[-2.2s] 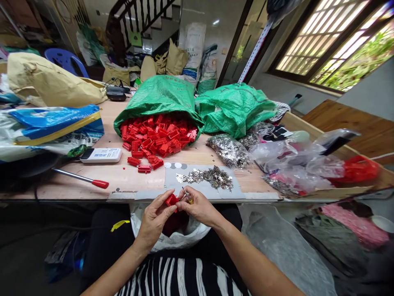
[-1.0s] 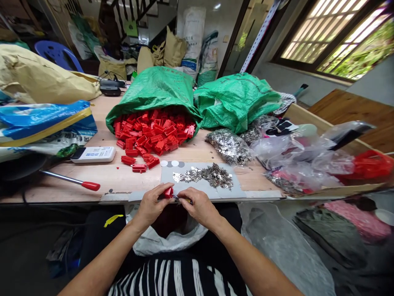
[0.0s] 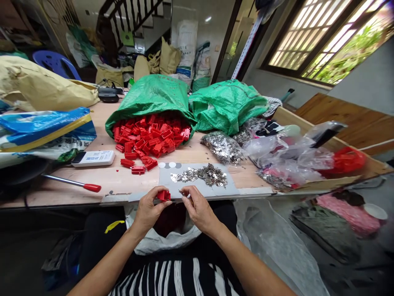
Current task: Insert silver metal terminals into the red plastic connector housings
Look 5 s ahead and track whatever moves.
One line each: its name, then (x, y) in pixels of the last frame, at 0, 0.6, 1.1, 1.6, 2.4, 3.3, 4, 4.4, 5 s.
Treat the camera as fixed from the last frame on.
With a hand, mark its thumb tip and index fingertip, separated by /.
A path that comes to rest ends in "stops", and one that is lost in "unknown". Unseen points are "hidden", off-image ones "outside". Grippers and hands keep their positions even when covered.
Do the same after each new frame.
red plastic connector housing: (164, 196) (165, 204) (166, 209) hidden hidden hidden hidden hidden hidden
red plastic connector housing: (138, 171) (138, 171) (138, 171) (138, 171) (155, 211) (164, 213) (164, 216) stops
small yellow-handled metal pick tool: (184, 194) (175, 204) hidden hidden (165, 203) (209, 185) (211, 184) (217, 188) (212, 186)
left hand: (171, 201)/(168, 191) (161, 198)/(165, 199) (162, 203)/(161, 208) (166, 213)/(165, 210) (160, 211)/(160, 197) (164, 213)/(164, 200) (166, 214)/(165, 204) stops
right hand: (184, 198)/(180, 194) (174, 208)/(166, 201) (172, 197)/(169, 206) (146, 180)/(142, 173) (159, 209)/(161, 214) (205, 186)/(204, 184) (206, 184)/(205, 184) (212, 188)/(208, 185) (207, 187)/(206, 188)

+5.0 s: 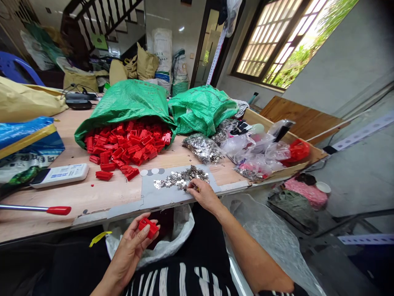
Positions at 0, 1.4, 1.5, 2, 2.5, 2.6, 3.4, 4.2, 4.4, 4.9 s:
red plastic connector housing: (148, 228) (148, 217) (148, 216) (149, 220) (149, 220) (149, 222) (153, 228) (137, 216) (138, 214) (141, 213)
small yellow-handled metal pick tool: (195, 187) (188, 198) (182, 204) (166, 212) (172, 207) (170, 209) (169, 214) (166, 206) (165, 204) (163, 199)
silver metal terminal: (187, 189) (178, 198) (171, 207) (158, 213) hidden hidden hidden hidden hidden hidden
silver metal terminal: hidden hidden hidden hidden hidden hidden hidden hidden (165, 182) (150, 204)
left hand: (150, 224)/(148, 214) (154, 221)/(147, 208) (154, 221)/(148, 207) (155, 223)/(152, 209) (154, 223)/(150, 209) (155, 225)/(154, 211) (160, 233)/(158, 219) (144, 219)/(138, 211) (144, 217)/(139, 209) (149, 215)/(144, 204)
right hand: (190, 189)/(189, 190) (183, 200)/(182, 201) (174, 207)/(174, 207) (159, 215)/(156, 218) (159, 213)/(164, 212) (156, 217)/(164, 213) (160, 228)/(164, 217) (167, 184)/(166, 185) (168, 181)/(168, 183) (149, 202)/(155, 204)

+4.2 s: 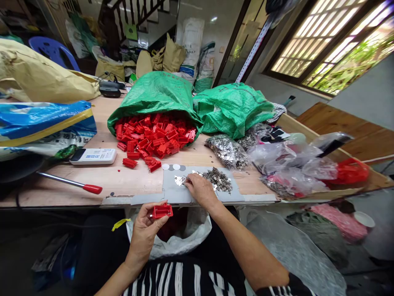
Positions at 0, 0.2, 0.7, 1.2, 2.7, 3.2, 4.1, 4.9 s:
red plastic connector housing: (162, 211) (163, 210) (166, 209) (168, 213) (171, 211) (175, 212) (170, 196) (169, 196)
small yellow-handled metal pick tool: (189, 207) (188, 204) (186, 199) (187, 204) (191, 203) (190, 207) (180, 202) (179, 202)
silver metal terminal: hidden (186, 181) (173, 201) hidden hidden hidden hidden hidden
left hand: (166, 215)/(161, 205) (167, 213)/(161, 204) (171, 212)/(167, 200) (173, 216)/(174, 205) (175, 215)/(172, 203) (179, 217)/(177, 204) (173, 202)/(177, 189) (173, 203)/(174, 194)
right hand: (188, 183)/(187, 184) (190, 181)/(190, 183) (173, 199)/(177, 202) (174, 203)/(180, 208) (179, 204)/(182, 208) (180, 213)/(183, 208) (183, 204)/(177, 203) (182, 204)/(179, 204)

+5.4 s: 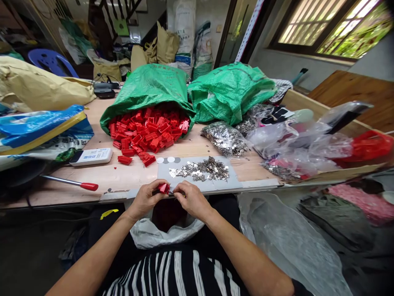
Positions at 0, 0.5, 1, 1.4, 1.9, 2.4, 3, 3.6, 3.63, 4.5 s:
red plastic connector housing: (164, 188) (163, 188) (160, 200) (160, 203) (160, 205) hidden hidden hidden hidden hidden
red plastic connector housing: (150, 160) (150, 160) (150, 160) (150, 160) (150, 160) (149, 160) (152, 178) (152, 205) (152, 205) (151, 210)
red plastic connector housing: (145, 156) (145, 156) (145, 156) (145, 156) (145, 156) (145, 156) (145, 156) (136, 162) (135, 162) (151, 160)
left hand: (166, 195)/(168, 185) (166, 195)/(167, 185) (156, 195)/(156, 197) (156, 197)/(159, 197) (158, 200)/(157, 204) (159, 207)/(160, 201) (146, 198)/(156, 196) (150, 206)/(151, 194) (150, 207)/(151, 195) (150, 210)/(152, 200)
right hand: (176, 194)/(174, 196) (178, 192)/(173, 191) (170, 206)/(162, 192) (168, 204)/(161, 197) (169, 190)/(164, 193) (146, 170)/(153, 155) (152, 186)/(152, 172) (143, 165)/(131, 157) (142, 164)/(130, 158) (139, 170)/(132, 168)

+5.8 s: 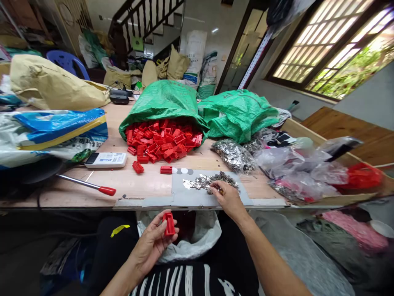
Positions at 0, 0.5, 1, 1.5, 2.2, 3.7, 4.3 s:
red plastic connector housing: (169, 224) (176, 218) (182, 222) (188, 230) (186, 225) (186, 225) (185, 217)
silver metal terminal: hidden hidden hidden hidden hidden (205, 193) (194, 211)
left hand: (168, 222)/(168, 211) (173, 217)/(174, 206) (179, 221)/(179, 209) (179, 224)/(182, 219) (179, 225)/(182, 215) (181, 222)/(181, 211) (185, 223)/(181, 208)
right hand: (212, 187)/(210, 188) (204, 189)/(201, 189) (220, 198)/(217, 198) (210, 195)/(211, 193) (209, 191)/(208, 191) (208, 193)/(208, 193) (198, 212)/(195, 212)

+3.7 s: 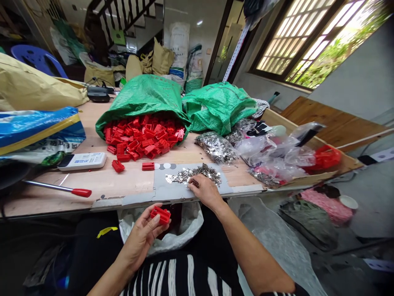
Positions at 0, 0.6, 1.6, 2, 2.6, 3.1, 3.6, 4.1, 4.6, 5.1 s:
red plastic connector housing: (161, 215) (160, 208) (160, 212) (163, 218) (160, 212) (156, 209) (156, 207) (155, 204) (154, 204) (153, 200)
small yellow-handled metal pick tool: hidden (180, 199) (179, 204) (177, 205) (180, 183) hidden hidden hidden hidden hidden
silver metal terminal: (187, 184) (172, 202) (167, 208) hidden hidden hidden hidden hidden hidden hidden
left hand: (160, 214)/(161, 204) (164, 214)/(160, 201) (164, 217)/(162, 202) (165, 222)/(167, 208) (162, 216)/(161, 204) (158, 214)/(157, 203) (158, 211)/(156, 201) (154, 205)/(154, 194) (153, 205)/(153, 194) (152, 198)/(150, 187)
right hand: (190, 185)/(190, 185) (176, 202)/(173, 203) (169, 208)/(171, 209) (168, 214)/(171, 209) (175, 185)/(174, 185) (168, 175)/(167, 175) (169, 174)/(168, 174) (168, 176)/(166, 176) (168, 176)/(167, 177) (173, 173)/(170, 174)

